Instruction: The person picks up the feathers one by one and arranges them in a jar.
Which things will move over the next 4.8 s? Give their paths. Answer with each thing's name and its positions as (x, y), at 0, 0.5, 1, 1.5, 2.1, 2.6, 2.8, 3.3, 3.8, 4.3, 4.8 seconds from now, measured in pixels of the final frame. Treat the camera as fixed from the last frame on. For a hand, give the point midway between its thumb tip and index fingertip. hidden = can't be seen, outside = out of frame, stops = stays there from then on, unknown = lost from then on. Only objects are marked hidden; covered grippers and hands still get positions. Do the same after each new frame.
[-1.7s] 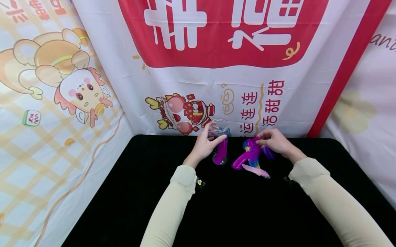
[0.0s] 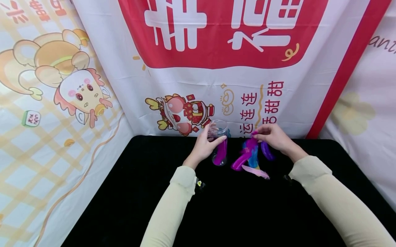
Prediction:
fluffy magenta feather: (251, 143) (251, 142) (249, 139) (247, 137) (243, 136) (239, 134) (238, 132) (237, 128) (235, 124) (234, 119) (229, 115)
right hand: (250, 135) (250, 133) (249, 130) (246, 127) (242, 125) (239, 124) (239, 122) (239, 119) (238, 115) (236, 111) (231, 107)

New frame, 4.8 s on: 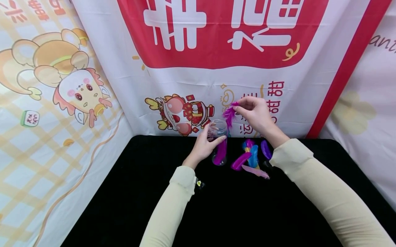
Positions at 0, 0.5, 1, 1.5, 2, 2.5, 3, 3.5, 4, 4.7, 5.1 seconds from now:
fluffy magenta feather: (229, 115) (224, 113) (221, 121) (218, 127) (216, 129) (215, 132) (218, 152) hidden hidden hidden hidden
right hand: (231, 107) (228, 104) (222, 110) (216, 119) (214, 123) (214, 122) (216, 122) (221, 122) (227, 124) (233, 129) (238, 134)

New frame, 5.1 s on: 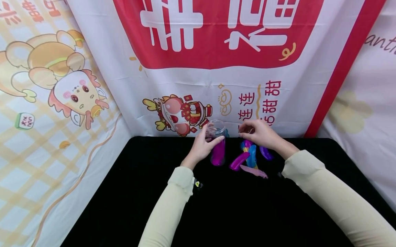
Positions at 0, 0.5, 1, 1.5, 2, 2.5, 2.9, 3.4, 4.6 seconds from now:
right hand: (235, 134) (240, 141) (243, 147) (244, 152) (244, 159) (245, 163) (245, 167) stops

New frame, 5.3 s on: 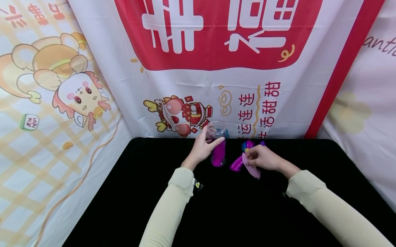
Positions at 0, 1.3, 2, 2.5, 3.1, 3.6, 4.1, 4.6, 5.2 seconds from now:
light pink feather: (251, 167) (249, 158) (247, 151) (247, 145) (246, 141) (243, 135) (242, 129) (241, 126) (238, 123)
right hand: (242, 162) (242, 154) (240, 146) (241, 142) (240, 137) (238, 130) (236, 124) (236, 121) (234, 118)

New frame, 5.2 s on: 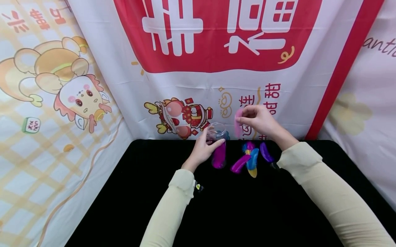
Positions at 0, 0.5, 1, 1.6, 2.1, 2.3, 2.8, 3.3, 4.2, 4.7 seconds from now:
light pink feather: (238, 124) (235, 121) (233, 119) (230, 115) (228, 114) (227, 115) (225, 117) (223, 119) (221, 124) (221, 125)
right hand: (234, 119) (230, 116) (229, 114) (227, 110) (226, 109) (225, 109) (223, 111) (221, 114) (219, 119) (219, 121)

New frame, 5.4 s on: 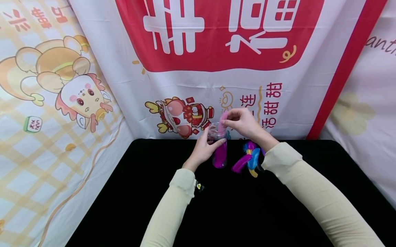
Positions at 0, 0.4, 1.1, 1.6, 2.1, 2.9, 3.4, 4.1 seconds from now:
light pink feather: (222, 126) (221, 126) (220, 127) (220, 127) (218, 150) stops
right hand: (219, 121) (218, 122) (216, 123) (216, 122) (216, 122) (224, 121) (230, 124) (238, 130)

